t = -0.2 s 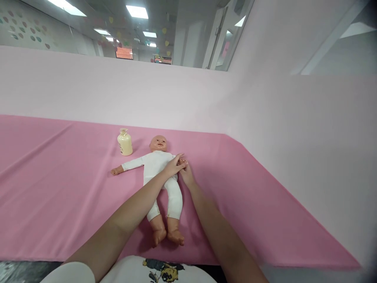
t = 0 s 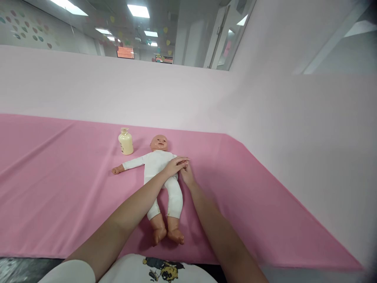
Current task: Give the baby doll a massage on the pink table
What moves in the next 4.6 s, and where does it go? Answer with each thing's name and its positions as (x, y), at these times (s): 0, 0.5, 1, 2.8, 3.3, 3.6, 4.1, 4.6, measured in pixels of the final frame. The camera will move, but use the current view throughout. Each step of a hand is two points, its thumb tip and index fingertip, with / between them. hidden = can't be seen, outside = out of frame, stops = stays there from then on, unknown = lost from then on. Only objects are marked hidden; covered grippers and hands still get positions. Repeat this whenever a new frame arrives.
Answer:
left hand: (188, 163)/(190, 160) (185, 158)/(188, 163) (186, 159)/(188, 163) (186, 162)/(187, 165) (185, 162)/(184, 168) (185, 159)/(182, 167) (187, 162)/(184, 166) (184, 158)/(186, 164)

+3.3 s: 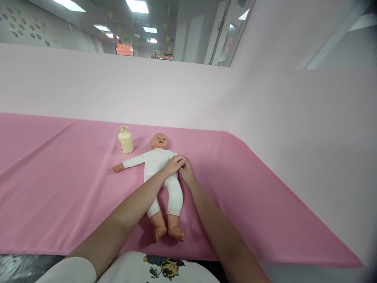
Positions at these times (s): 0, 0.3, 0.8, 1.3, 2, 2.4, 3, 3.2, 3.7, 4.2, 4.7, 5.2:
left hand: (185, 160)/(184, 166) (185, 157)/(183, 165) (187, 160)/(184, 164) (185, 156)/(186, 162) (185, 155)/(185, 160) (182, 153)/(183, 157) (184, 157)/(183, 156) (186, 159)/(185, 157) (185, 157)/(185, 157) (186, 158)/(184, 155) (186, 159)/(185, 154) (183, 156)/(184, 157)

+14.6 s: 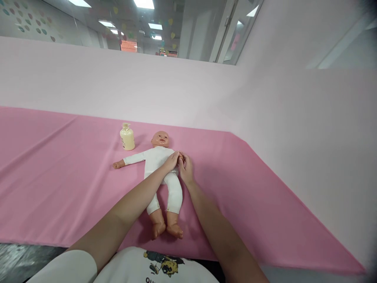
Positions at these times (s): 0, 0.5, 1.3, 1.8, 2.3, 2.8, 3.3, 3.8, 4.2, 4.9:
left hand: (180, 150)/(182, 157) (182, 153)/(185, 160) (179, 150)/(181, 150) (183, 154)/(186, 156) (184, 159)/(188, 157) (184, 155)/(187, 156) (186, 165)/(189, 157) (184, 164)/(188, 158) (185, 162)/(187, 157) (183, 163)/(184, 159)
right hand: (181, 159)/(180, 153) (182, 158)/(181, 155) (179, 159)/(180, 153) (185, 157)/(184, 153) (188, 157)/(187, 155) (183, 157)/(183, 153) (191, 155)/(185, 154) (189, 156)/(186, 152) stops

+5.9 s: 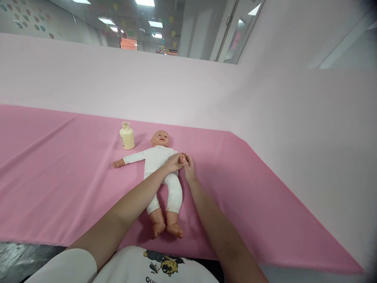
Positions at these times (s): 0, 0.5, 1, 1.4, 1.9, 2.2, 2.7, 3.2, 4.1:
left hand: (187, 164)/(184, 162) (183, 163)/(184, 162) (183, 163)/(187, 161) (182, 163)/(185, 162) (183, 163)/(185, 163) (182, 163)/(185, 162) (183, 161)/(185, 155) (185, 157)/(183, 147) (185, 155)/(184, 149)

